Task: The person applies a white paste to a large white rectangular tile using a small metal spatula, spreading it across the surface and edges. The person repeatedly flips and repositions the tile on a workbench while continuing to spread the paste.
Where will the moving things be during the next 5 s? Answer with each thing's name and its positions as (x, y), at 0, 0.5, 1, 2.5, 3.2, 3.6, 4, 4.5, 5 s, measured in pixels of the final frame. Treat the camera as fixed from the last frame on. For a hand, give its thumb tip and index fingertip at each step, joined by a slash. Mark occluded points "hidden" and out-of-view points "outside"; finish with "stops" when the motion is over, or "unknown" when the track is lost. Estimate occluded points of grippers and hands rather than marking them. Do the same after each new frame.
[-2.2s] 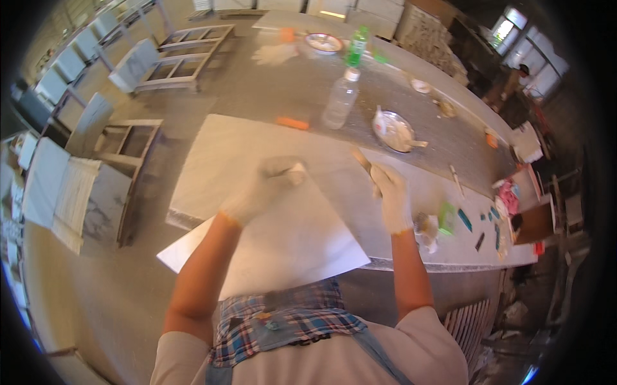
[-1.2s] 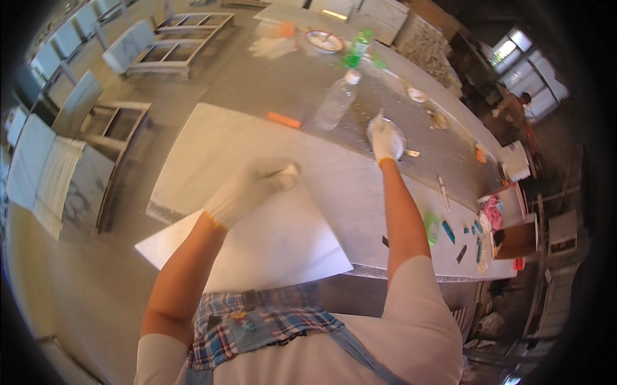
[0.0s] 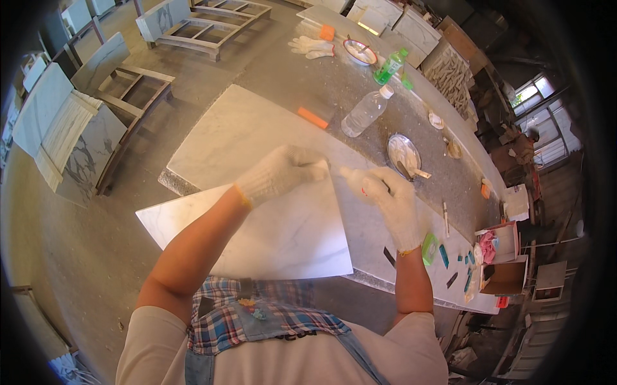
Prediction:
small white glue bottle with red label: (358, 180) (355, 180) (353, 180) (356, 181) (355, 180) (353, 180) (380, 162) (403, 142) (398, 144)
left hand: (320, 176)/(324, 171) (320, 175)/(323, 171) (321, 175)/(324, 170) (320, 199)/(312, 146) (321, 198)/(308, 146) (321, 196)/(308, 146) (320, 196)/(301, 152) (312, 198)/(295, 161) (311, 199)/(293, 162)
right hand: (367, 183)/(362, 181) (364, 182)/(361, 180) (364, 182)/(361, 180) (365, 183)/(363, 182) (365, 182)/(363, 182) (363, 181)/(361, 180) (384, 170)/(380, 169) (402, 137)/(401, 148) (406, 150)/(408, 150)

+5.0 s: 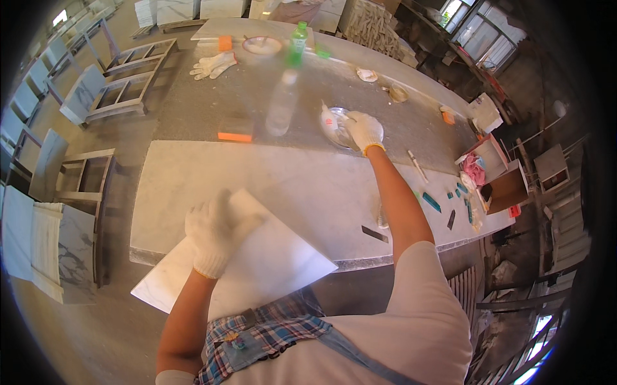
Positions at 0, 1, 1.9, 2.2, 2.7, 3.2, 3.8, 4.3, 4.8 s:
small metal spatula blade: hidden (349, 140) (323, 150) (279, 179) (265, 187) (264, 187) (324, 147) (338, 147) (237, 207)
left hand: (260, 220)/(227, 193) (260, 215)/(232, 196) (260, 215)/(231, 196) (261, 215)/(231, 195) (263, 215)/(232, 198) (263, 212)/(232, 201) (263, 211)/(232, 203) (262, 212)/(233, 195) (231, 203)/(222, 182)
right hand: (343, 121)/(347, 118) (355, 144)/(354, 145) (338, 155)/(332, 156) (303, 182)/(294, 178) (293, 191)/(283, 185) (293, 192)/(282, 186) (341, 155)/(331, 154) (351, 159)/(345, 152) (263, 212)/(256, 211)

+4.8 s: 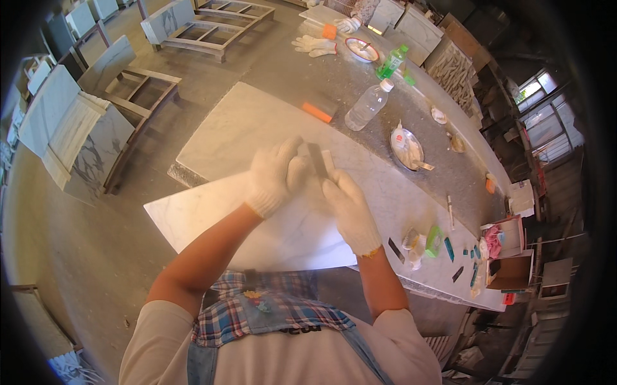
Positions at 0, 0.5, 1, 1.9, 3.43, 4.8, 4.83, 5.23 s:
small metal spatula blade: (318, 162) (362, 150) (327, 148) (321, 151) (322, 156) (321, 157) stops
left hand: (299, 163)/(300, 141) (297, 156)/(299, 143) (304, 160)/(299, 145) (308, 163)/(307, 152) stops
right hand: (328, 180)/(319, 178) (367, 153)/(360, 150) (352, 141)/(349, 136) (338, 143)/(336, 142) (339, 152)/(338, 145) (338, 159)/(338, 152) stops

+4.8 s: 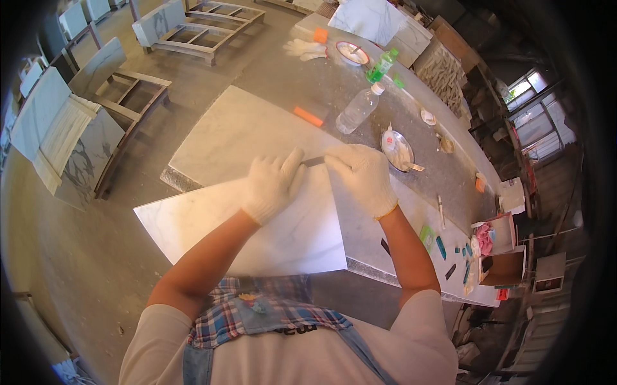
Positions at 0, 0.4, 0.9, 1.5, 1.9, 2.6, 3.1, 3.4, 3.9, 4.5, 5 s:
small metal spatula blade: (314, 161) (316, 164) (318, 168) (355, 165) (328, 159) (323, 162) (321, 158) (326, 163) (322, 165) (318, 160) (318, 160)
left hand: (301, 169)/(299, 154) (303, 168)/(300, 157) (300, 168)/(300, 159) (306, 167)/(301, 153) (307, 173)/(296, 161) (308, 177)/(290, 171) (304, 177)/(290, 174) stops
right hand: (332, 161)/(331, 155) (332, 165)/(333, 158) (332, 173)/(331, 164) (365, 179)/(362, 178) (334, 183)/(336, 176) (328, 187)/(333, 184) (327, 184)/(328, 185) (329, 186)/(333, 188) (329, 193)/(330, 194) (325, 184)/(323, 184) (323, 182)/(323, 182)

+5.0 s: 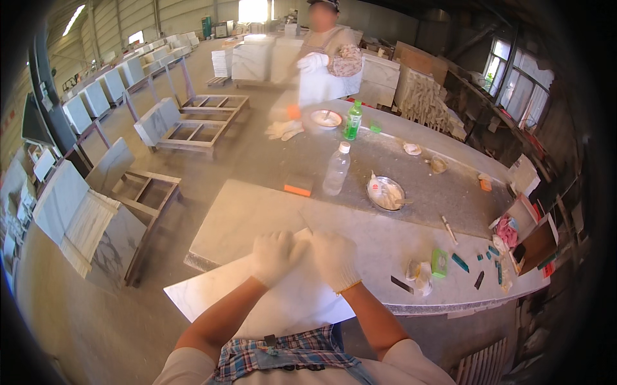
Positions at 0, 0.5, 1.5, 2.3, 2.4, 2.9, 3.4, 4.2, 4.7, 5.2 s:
white marble tile: (272, 289) (269, 289) (270, 290) (269, 290) (267, 290) (262, 294) stops
small metal spatula blade: (308, 225) (319, 241) (332, 234) (333, 236) stops
right hand: (316, 242)/(317, 242) (325, 256)/(329, 255) (333, 252)/(337, 243) (334, 253)/(339, 241) stops

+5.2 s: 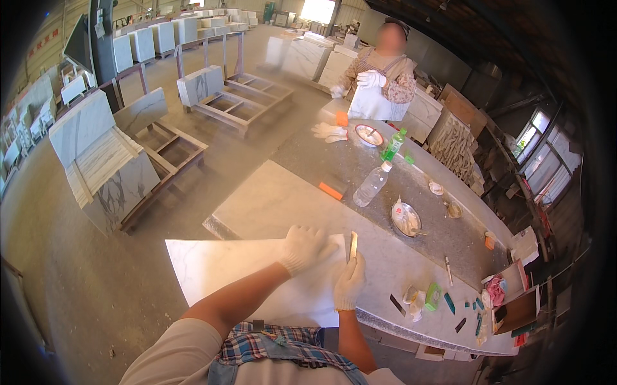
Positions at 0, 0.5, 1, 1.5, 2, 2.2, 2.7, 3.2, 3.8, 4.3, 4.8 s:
small metal spatula blade: (354, 245) (354, 246) (353, 247) (353, 247) (354, 247) (354, 246) (354, 247) (367, 236) (340, 234) stops
left hand: (331, 246)/(319, 240) (331, 246)/(319, 239) (333, 243)/(319, 236) (333, 246)/(319, 238) (332, 247)/(319, 239) (333, 247)/(319, 238) (333, 247)/(319, 240) (333, 247)/(319, 239) (332, 247)/(328, 224) (332, 246)/(322, 235) (332, 245)/(322, 233)
right hand: (351, 261)/(356, 251) (352, 261)/(356, 251) (349, 257)/(351, 251) (352, 261)/(353, 254) (353, 262)/(355, 254) (354, 261)/(355, 253) (353, 261)/(355, 254) (362, 251)/(365, 242) (356, 239)/(355, 234) (358, 237)/(352, 233) (357, 235)/(348, 231)

